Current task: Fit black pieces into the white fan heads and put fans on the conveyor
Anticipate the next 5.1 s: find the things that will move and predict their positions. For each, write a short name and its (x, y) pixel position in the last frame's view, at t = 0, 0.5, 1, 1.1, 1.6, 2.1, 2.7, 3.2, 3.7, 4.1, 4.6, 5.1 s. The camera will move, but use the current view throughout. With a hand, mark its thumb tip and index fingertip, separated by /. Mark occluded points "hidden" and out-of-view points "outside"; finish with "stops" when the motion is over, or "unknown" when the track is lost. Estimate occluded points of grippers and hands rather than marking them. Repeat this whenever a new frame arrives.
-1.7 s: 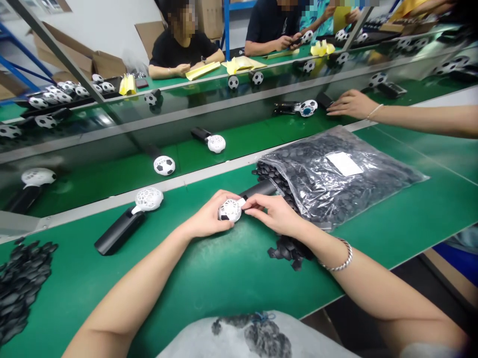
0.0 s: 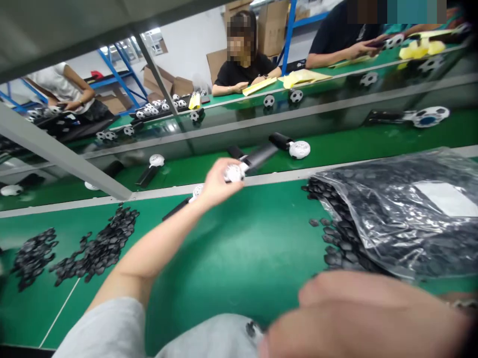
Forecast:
soccer-ball fan with black handle: (245, 166) (217, 157) stops
soccer-ball fan with black handle: (152, 168) (152, 168) (181, 144) (187, 140) (283, 213) (296, 208) (304, 217) (301, 216) (293, 215) (293, 213) (305, 221) (295, 217)
left hand: (244, 183)/(242, 166) (197, 158)/(191, 160) (180, 163)/(172, 164) (185, 163)/(179, 161) (259, 229)/(258, 211) (276, 225)/(281, 195) (275, 228)/(283, 200) (276, 228)/(283, 199) (283, 230)/(285, 199) (287, 228)/(287, 202) (287, 228)/(288, 203) (272, 227)/(288, 205)

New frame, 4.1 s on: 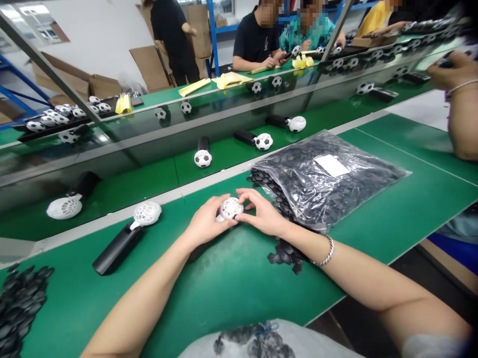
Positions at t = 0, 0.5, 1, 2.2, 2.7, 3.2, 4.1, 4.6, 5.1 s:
left hand: (236, 221)/(232, 196) (236, 222)/(233, 197) (223, 226)/(233, 199) (214, 219)/(231, 197) (236, 231)/(239, 204) (241, 226)/(238, 202) (238, 235)/(243, 209) (238, 216)/(240, 218) (229, 224)/(237, 207)
right hand: (236, 216)/(239, 206) (243, 194)/(241, 193) (258, 194)/(252, 197) (244, 214)/(243, 215) (240, 224)/(243, 225) (238, 219)/(243, 219) (252, 206)/(249, 206) (239, 220)/(241, 219) (239, 210)/(233, 204)

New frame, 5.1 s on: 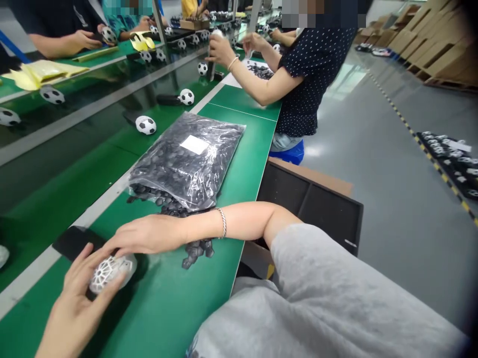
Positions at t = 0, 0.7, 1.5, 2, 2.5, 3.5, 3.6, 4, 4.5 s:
soccer-ball fan with black handle: (103, 266) outside outside (7, 339) outside outside outside outside outside
left hand: (120, 279)/(117, 253) (128, 286)/(120, 257) (129, 281)/(121, 258) (139, 280)/(121, 260) (110, 296)/(105, 258) (118, 281)/(108, 264) (118, 282)/(107, 265) (61, 236)/(42, 225) outside
right hand: (110, 260)/(102, 257) (127, 259)/(117, 262) (123, 277)/(124, 276) (126, 237)/(127, 233) (139, 237)/(133, 239) (117, 275)/(121, 270) (115, 276)/(121, 270) (145, 235)/(138, 220) (152, 228)/(154, 229)

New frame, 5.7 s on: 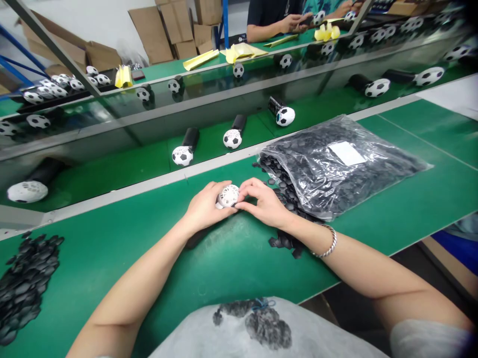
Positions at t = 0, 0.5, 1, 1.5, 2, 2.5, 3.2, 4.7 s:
soccer-ball fan with black handle: (223, 202) (225, 203) (222, 200) (222, 199) (220, 197) (222, 201) (224, 195) (222, 190)
left hand: (235, 210)/(231, 184) (231, 212)/(230, 183) (216, 205)/(234, 184) (213, 204)/(235, 186) (239, 210)/(232, 185) (238, 214)/(233, 188) (225, 214)/(238, 193) (237, 208)/(230, 190)
right hand: (237, 204)/(239, 201) (257, 184)/(258, 181) (262, 180)/(259, 183) (249, 198)/(243, 197) (239, 204)/(239, 205) (243, 192)/(245, 191) (250, 194)/(247, 193) (266, 199)/(265, 191)

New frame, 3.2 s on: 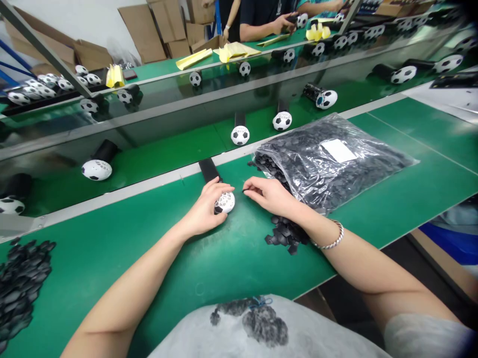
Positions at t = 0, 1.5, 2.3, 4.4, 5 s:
soccer-ball fan with black handle: (220, 194) (219, 190) (227, 199) (143, 162) (162, 143)
soccer-ball fan with black handle: (99, 165) (99, 165) (99, 165) (99, 165) (189, 128)
left hand: (221, 213)/(234, 191) (233, 206)/(226, 189) (228, 218)/(234, 194) (168, 174)/(158, 161) (208, 148)/(201, 125)
right hand: (246, 192)/(243, 192) (262, 197)/(260, 189) (242, 201)/(236, 202) (253, 193)/(253, 186) (263, 190)/(260, 191)

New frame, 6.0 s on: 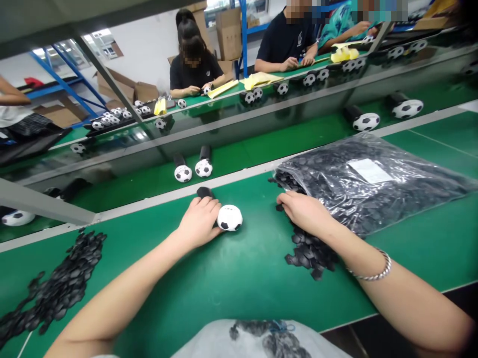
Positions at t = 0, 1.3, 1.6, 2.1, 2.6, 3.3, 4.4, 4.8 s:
soccer-ball fan with black handle: (223, 212) (244, 207) stops
left hand: (226, 227)/(224, 208) (250, 218)/(247, 189) (254, 220)/(250, 192) (256, 218)/(253, 195) (235, 214)/(256, 197) (247, 222)/(255, 196) (258, 222)/(252, 199) (254, 230)/(255, 200)
right hand: (285, 203)/(279, 203) (265, 209)/(258, 208) (259, 215)/(256, 217) (256, 213)/(258, 203) (273, 212)/(271, 212) (265, 215)/(259, 214) (257, 216)/(264, 213) (283, 217)/(281, 215)

